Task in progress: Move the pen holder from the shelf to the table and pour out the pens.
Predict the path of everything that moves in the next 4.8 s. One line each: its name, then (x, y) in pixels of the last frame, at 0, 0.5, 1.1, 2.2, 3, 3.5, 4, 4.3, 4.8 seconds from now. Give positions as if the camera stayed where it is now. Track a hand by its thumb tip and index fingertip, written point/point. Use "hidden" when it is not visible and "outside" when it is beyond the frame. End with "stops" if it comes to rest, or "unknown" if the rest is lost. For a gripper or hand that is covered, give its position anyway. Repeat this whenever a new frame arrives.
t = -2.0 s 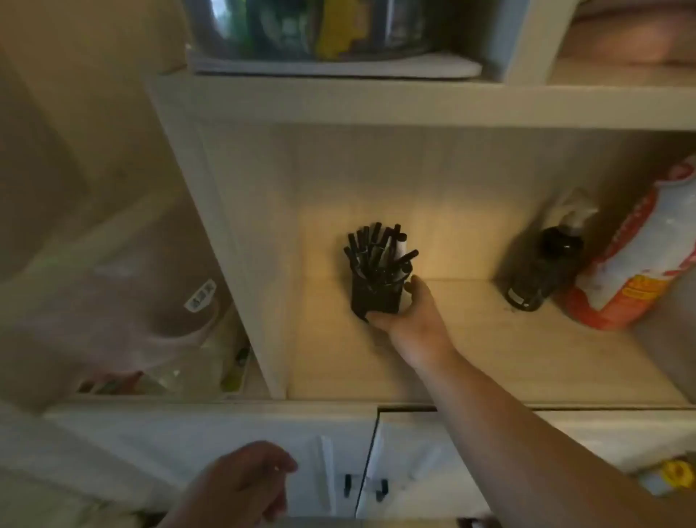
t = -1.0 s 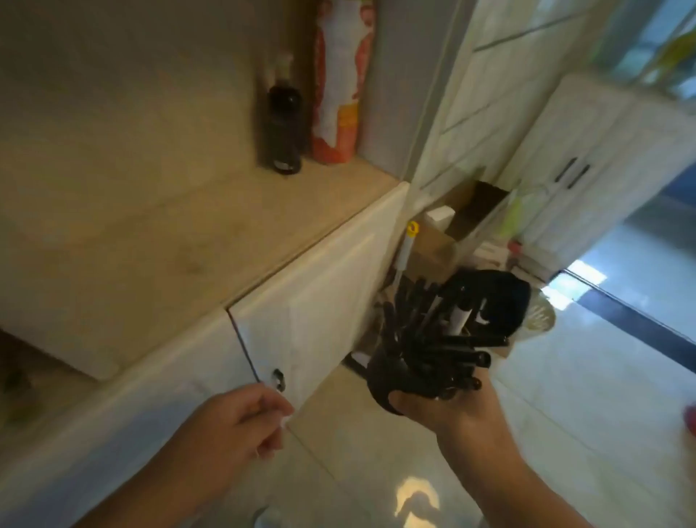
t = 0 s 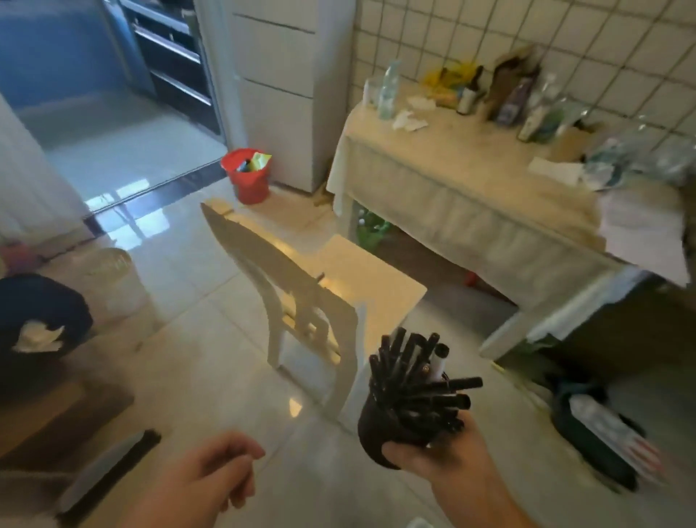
black mesh pen holder: (396, 431) (607, 380) (591, 260) (555, 167) (492, 144) (482, 142) (485, 139) (485, 137) (496, 132)
bunch of black and white pens: (419, 379) (590, 347) (590, 249) (546, 169) (503, 148) (488, 145) (493, 132) (495, 125) (492, 121)
left hand: (241, 473)/(256, 469) (484, 372)/(501, 376) (504, 259)/(524, 257) (519, 155)/(528, 152) (455, 141)/(464, 136) (465, 136)/(465, 136) (474, 133)/(471, 138) (469, 139)/(473, 140) (467, 140)/(470, 142)
right hand: (386, 453)/(411, 408) (598, 400)/(609, 345) (581, 265)/(594, 243) (549, 166)/(555, 160) (486, 144)/(497, 142) (479, 144)/(485, 137) (479, 139)/(495, 132) (478, 136)/(494, 129) (483, 136)/(505, 124)

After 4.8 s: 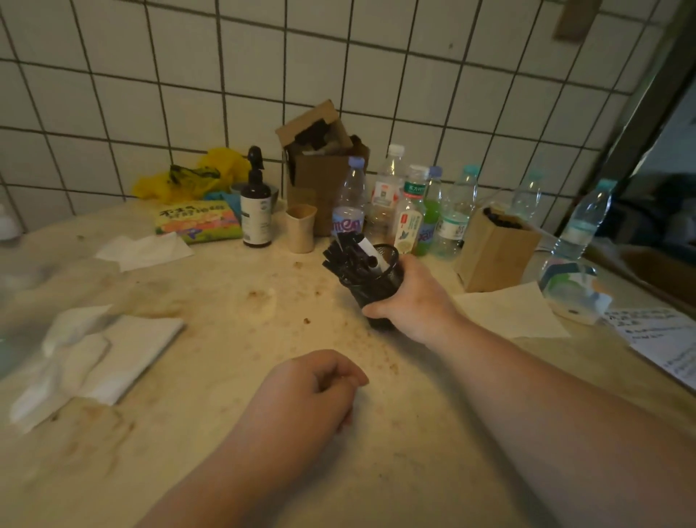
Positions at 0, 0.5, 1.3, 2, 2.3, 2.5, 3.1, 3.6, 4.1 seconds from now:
black mesh pen holder: (378, 286) (368, 290) (377, 292) (405, 295) (414, 298) (426, 300) (442, 305) (436, 313) (436, 313)
bunch of black and white pens: (353, 261) (338, 294) (310, 311) (317, 309) (319, 317) stops
left hand: (347, 372)/(368, 384) (345, 375)/(370, 382) (346, 374)/(368, 377) (342, 375)/(364, 381) (344, 371)/(363, 377) (344, 372)/(361, 377) (345, 371)/(360, 376) (366, 386)/(387, 395) (404, 393)/(436, 377)
right hand: (360, 310)/(387, 260) (369, 315)/(373, 264) (391, 311)/(378, 255) (420, 313)/(404, 256) (431, 317)/(416, 258) (438, 318)/(431, 265) (425, 321)/(464, 283) (450, 354)/(474, 317) (493, 341)/(491, 325)

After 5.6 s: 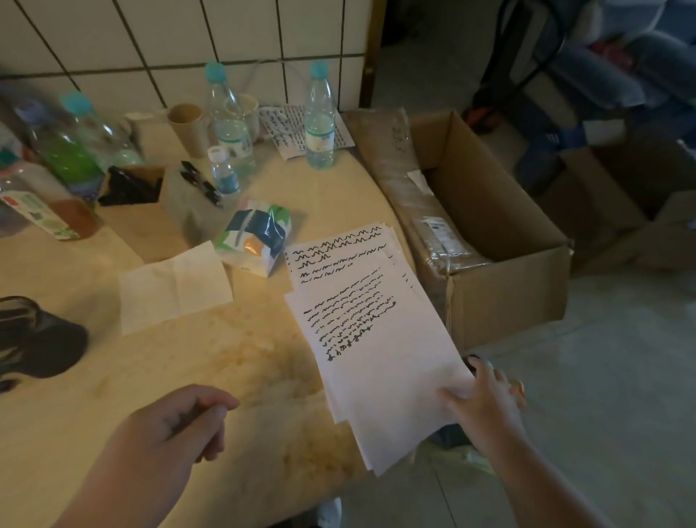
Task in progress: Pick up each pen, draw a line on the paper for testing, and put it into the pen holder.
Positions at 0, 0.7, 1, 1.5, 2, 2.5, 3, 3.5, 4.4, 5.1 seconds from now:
white paper sheets with scribbles: (378, 357) (392, 342) (382, 315) (282, 322) (111, 329) outside outside outside outside outside
left hand: (219, 412)/(241, 417) (238, 421)/(261, 418) (205, 435)/(226, 432) (78, 454)/(92, 451) outside outside outside outside outside outside
right hand: (439, 390)/(468, 362) (469, 383)/(466, 387) (452, 373)/(446, 367) (360, 355)/(351, 358) (161, 382)/(155, 373) outside/(14, 402) outside outside outside/(6, 453) outside

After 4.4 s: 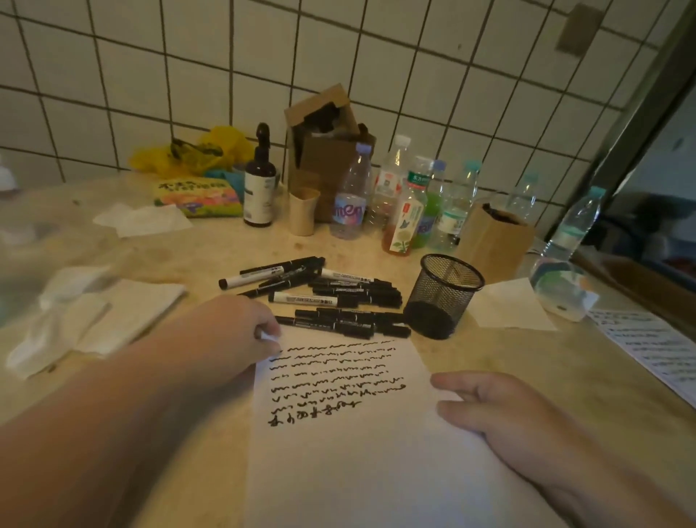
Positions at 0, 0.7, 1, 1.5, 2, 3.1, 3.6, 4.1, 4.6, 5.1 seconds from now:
white paper sheets with scribbles: (375, 435) (350, 436) stops
black marker pen: (323, 326) (314, 313) (318, 317) (363, 305) (370, 318) (351, 355) (350, 356) (368, 342) (376, 327) (369, 324)
left hand: (287, 342)/(286, 328) (287, 343)/(287, 328) (284, 345)/(285, 327) (292, 342)/(287, 326) (332, 350)/(325, 341) (299, 362)/(295, 358) (305, 359)/(297, 357) (306, 356)/(305, 350) (298, 340)/(305, 342) (321, 332)/(322, 342)
right hand: (434, 418)/(429, 389) (340, 319)/(337, 307) (341, 329)/(339, 319) (337, 322)/(336, 327) (347, 318)/(336, 325) (313, 357)/(311, 374) (317, 358)/(316, 375) (342, 332)/(339, 354) (362, 313)/(350, 325) (356, 316)/(348, 322)

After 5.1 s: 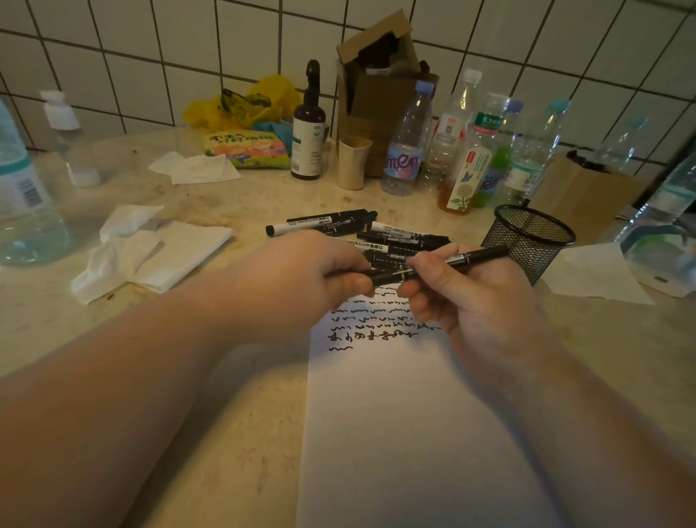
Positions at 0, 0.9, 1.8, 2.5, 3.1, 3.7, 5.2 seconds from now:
black marker pen: (435, 266) (547, 221) (540, 242) stops
black marker pen: (409, 270) (409, 270) (451, 266) (445, 300) (438, 301) (442, 301) (431, 279)
left hand: (375, 277)/(376, 289) (359, 287)/(362, 291) (364, 290)/(362, 293) (382, 333)/(362, 360) (352, 286)/(360, 290) (359, 297)/(352, 299) (366, 288)/(356, 318)
right hand: (418, 259)/(408, 265) (581, 198)/(596, 186) (429, 281)/(436, 285) (425, 297)/(402, 310) (401, 299)/(397, 316) (403, 302)/(398, 320) (416, 277)/(405, 282)

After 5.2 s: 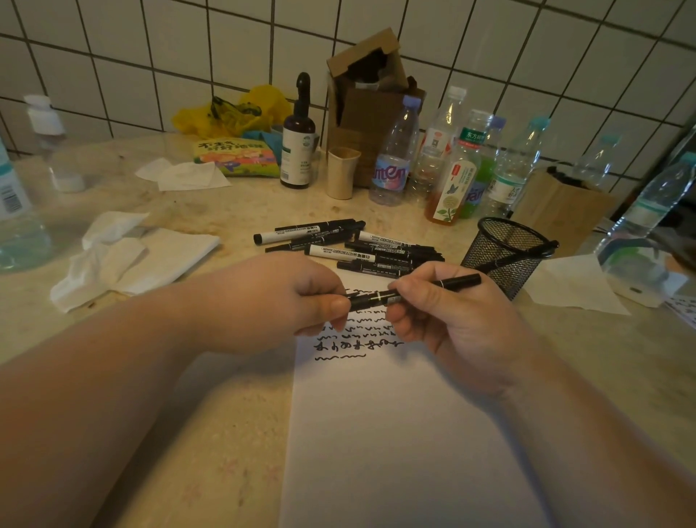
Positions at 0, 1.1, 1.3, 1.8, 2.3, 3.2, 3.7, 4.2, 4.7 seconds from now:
black marker pen: (411, 292) (564, 238) (549, 235) (521, 241) stops
black marker pen: (378, 269) (378, 269) (378, 269) (378, 269) (389, 280) (435, 289) (467, 302) (437, 312) (437, 311)
left hand: (352, 298)/(342, 327) (362, 281)/(362, 298) (363, 281)/(360, 302) (363, 289)/(358, 311) (362, 291)/(359, 311) (370, 306)/(377, 306) (350, 333)/(332, 363) (351, 301)/(349, 306) (356, 313)/(347, 316)
right hand: (400, 287)/(389, 292) (562, 221)/(550, 219) (543, 224)/(549, 216) (395, 304)/(393, 263) (405, 299)/(406, 262) (404, 275)/(373, 276) (437, 294)/(410, 297) (407, 304)/(399, 321) (408, 305)/(398, 323)

